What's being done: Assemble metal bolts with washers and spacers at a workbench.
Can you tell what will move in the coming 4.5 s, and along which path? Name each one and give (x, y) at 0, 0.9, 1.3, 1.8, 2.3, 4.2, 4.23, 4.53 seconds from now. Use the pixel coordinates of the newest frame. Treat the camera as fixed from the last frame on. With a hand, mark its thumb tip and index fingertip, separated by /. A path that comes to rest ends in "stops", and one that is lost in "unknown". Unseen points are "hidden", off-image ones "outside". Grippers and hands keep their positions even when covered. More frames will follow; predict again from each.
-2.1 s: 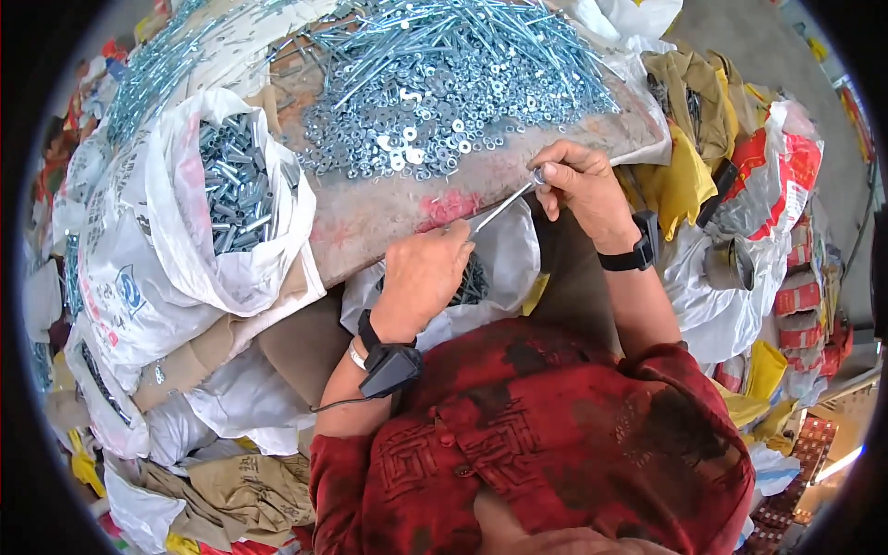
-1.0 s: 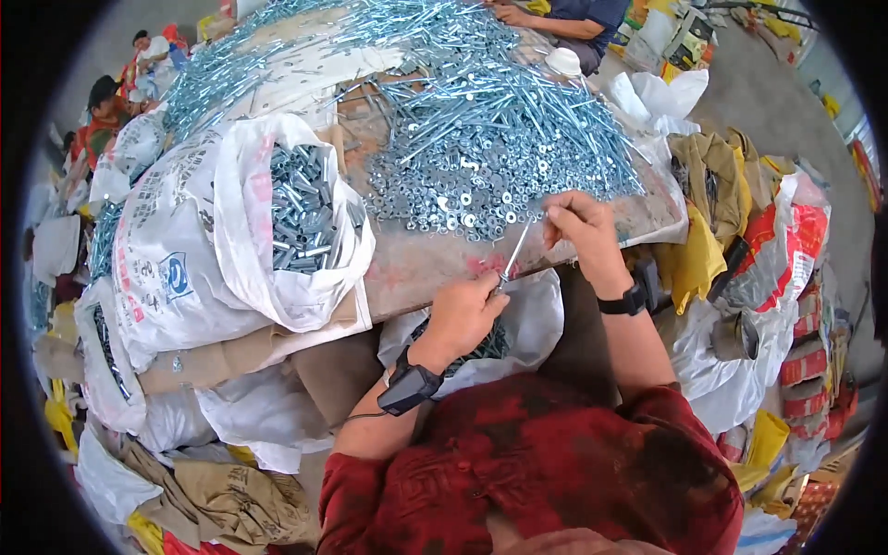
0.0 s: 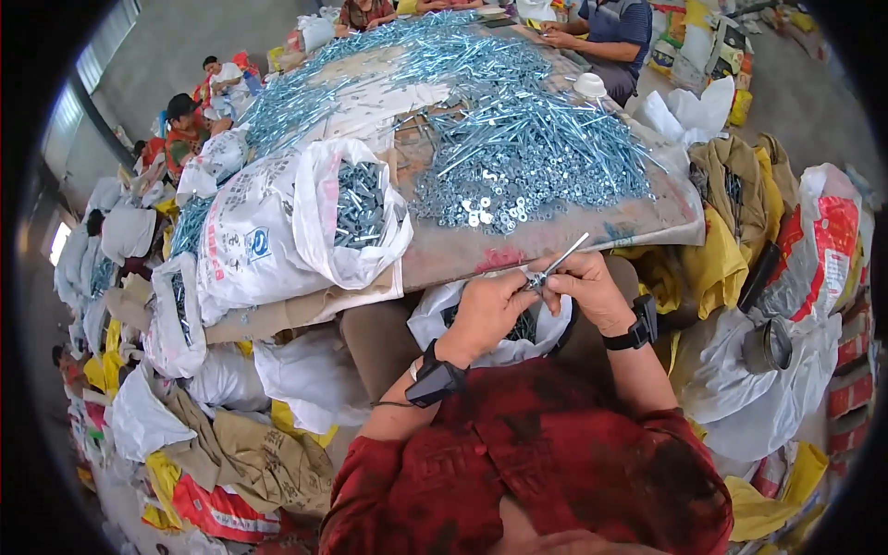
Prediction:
long steel bolt: (558, 262) (542, 271) (528, 274) (504, 300) hidden hidden hidden hidden
flat steel washer: (536, 280) (519, 287) (512, 288) hidden hidden hidden hidden hidden
small steel nut: (541, 277) (524, 285) hidden hidden hidden hidden hidden hidden
left hand: (536, 298)/(527, 293) (521, 303)/(505, 301) (512, 303)/(498, 300) (477, 292)/(476, 288) (374, 217)/(369, 213) (344, 190)/(345, 192) (343, 184)/(347, 187) (356, 192)/(358, 194)
right hand: (549, 281)/(535, 269) (540, 251)/(525, 259) (526, 258)/(536, 277) (520, 289)/(524, 289) (552, 259)/(548, 259) (572, 257)/(567, 260) stops

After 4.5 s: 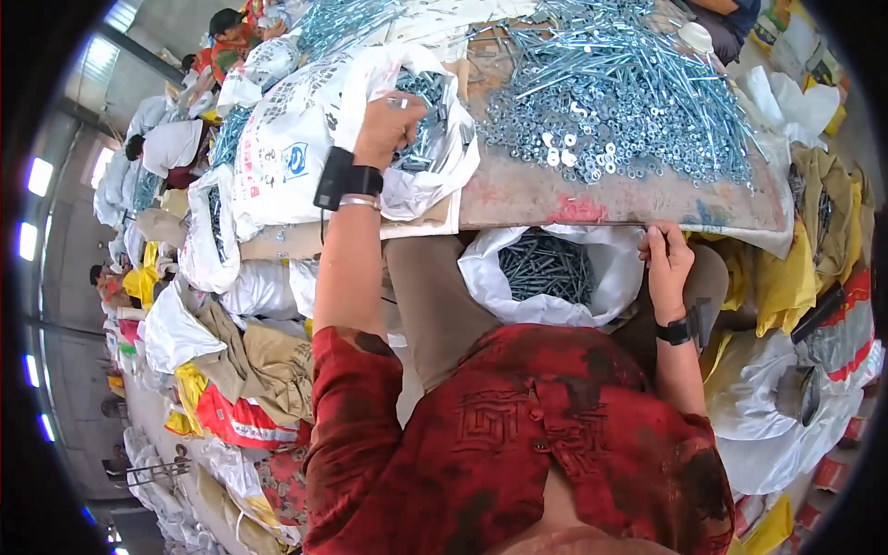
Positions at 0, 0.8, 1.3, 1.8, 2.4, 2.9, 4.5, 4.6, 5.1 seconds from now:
long steel bolt: hidden hidden hidden hidden (617, 195) (629, 165) (569, 161) (568, 161) (546, 155)
handful of tubular metal spacers: (400, 107) (487, 156) (544, 195) (529, 194) (531, 200) (541, 207) (548, 209) (546, 210) (538, 204)
left hand: (416, 105)/(418, 107) (470, 126)/(464, 119) (549, 174)/(554, 177) (527, 164)/(540, 176) (522, 162)/(542, 168) (554, 184)/(564, 188) (578, 211)/(579, 208) (576, 211)/(578, 208) (564, 193)/(565, 201)
right hand: (653, 230)/(647, 231) (664, 229)/(660, 230) (710, 137)/(719, 139) (722, 134)/(730, 131) (677, 193)/(667, 184) (691, 160)/(678, 154) (625, 173)/(625, 166) (623, 177)/(624, 170) (630, 178)/(633, 175)

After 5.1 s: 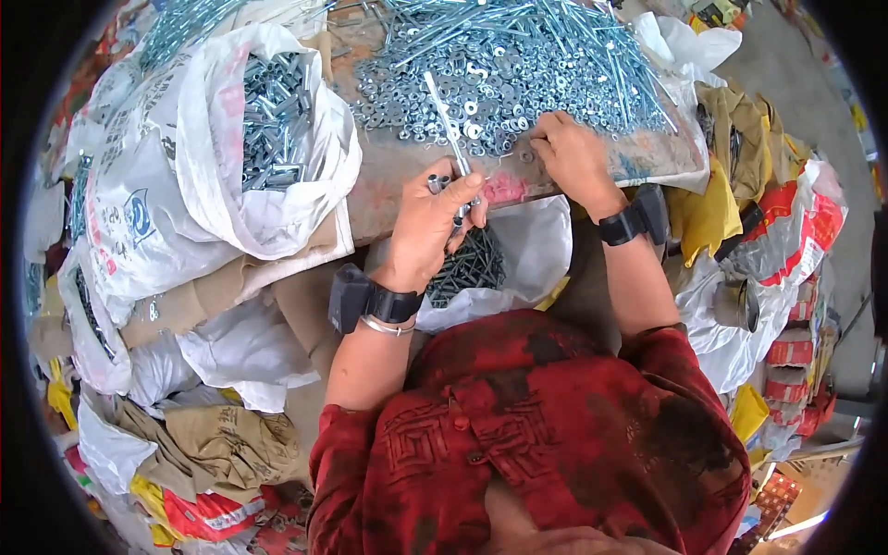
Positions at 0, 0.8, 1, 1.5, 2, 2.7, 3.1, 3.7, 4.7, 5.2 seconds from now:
long steel bolt: (448, 132) (537, 185) (539, 193) (510, 150) (527, 172) (552, 181) (471, 176) (515, 148) (512, 218) hidden
handful of tubular metal spacers: (447, 194) (465, 200) (469, 201) (479, 204) (483, 209) (487, 216) (455, 195) (465, 197) (457, 220) (435, 195)
flat steel washer: hidden (583, 151) (581, 164) (504, 185) (509, 199) (525, 204) (510, 191) (492, 175) hidden hidden
small steel nut: hidden hidden hidden hidden (555, 124) (594, 145) (549, 156) (496, 170) hidden hidden
left hand: (480, 175)/(479, 183) (505, 229)/(493, 218) (507, 233)/(495, 223) (512, 213)/(513, 210) (503, 224)/(500, 214) (517, 235)/(514, 220) (482, 191)/(477, 179) (490, 200)/(478, 191) (478, 228)/(476, 220) (451, 168)/(467, 160)
right hand: (540, 139)/(542, 136) (590, 150)/(583, 147) (593, 160)/(581, 153) (535, 112)/(531, 103) (564, 122)/(552, 111) (591, 149)/(581, 140) (490, 161)/(442, 158) (545, 133)/(520, 137) (519, 209)/(520, 216) (631, 106)/(639, 106)

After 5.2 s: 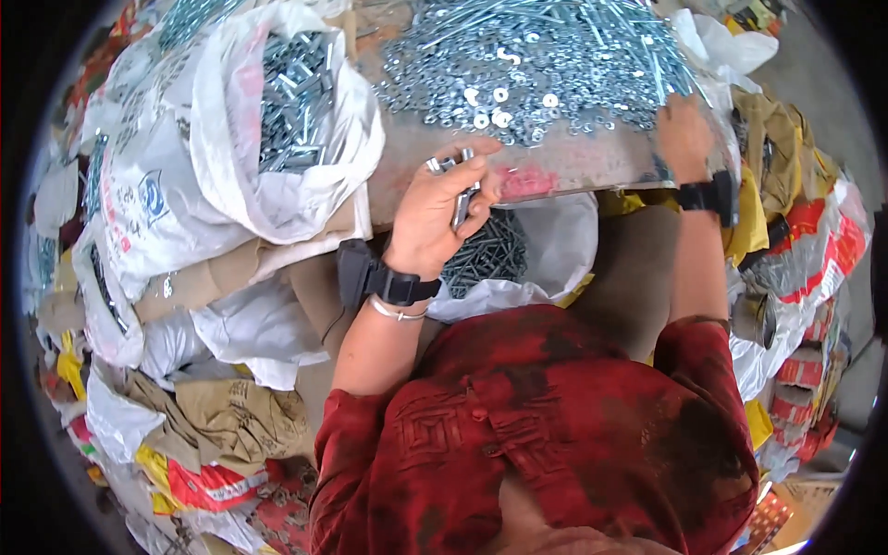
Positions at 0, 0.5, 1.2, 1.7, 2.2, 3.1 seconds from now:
long steel bolt: hidden hidden (554, 171) (545, 189) (497, 185) (485, 131)
handful of tubular metal spacers: (458, 185) (455, 188) (451, 184) (456, 192) (467, 189) (486, 196)
left hand: (476, 157)/(493, 149) (447, 144)/(478, 142) (497, 176)/(507, 142) (496, 181)/(514, 167) (504, 203)/(513, 198) (523, 187)/(523, 192)
right hand: (664, 104)/(673, 105) (593, 142)/(596, 139) (595, 195)/(597, 193) (564, 204)/(568, 210) (469, 202)/(474, 148) (591, 133)/(588, 127)

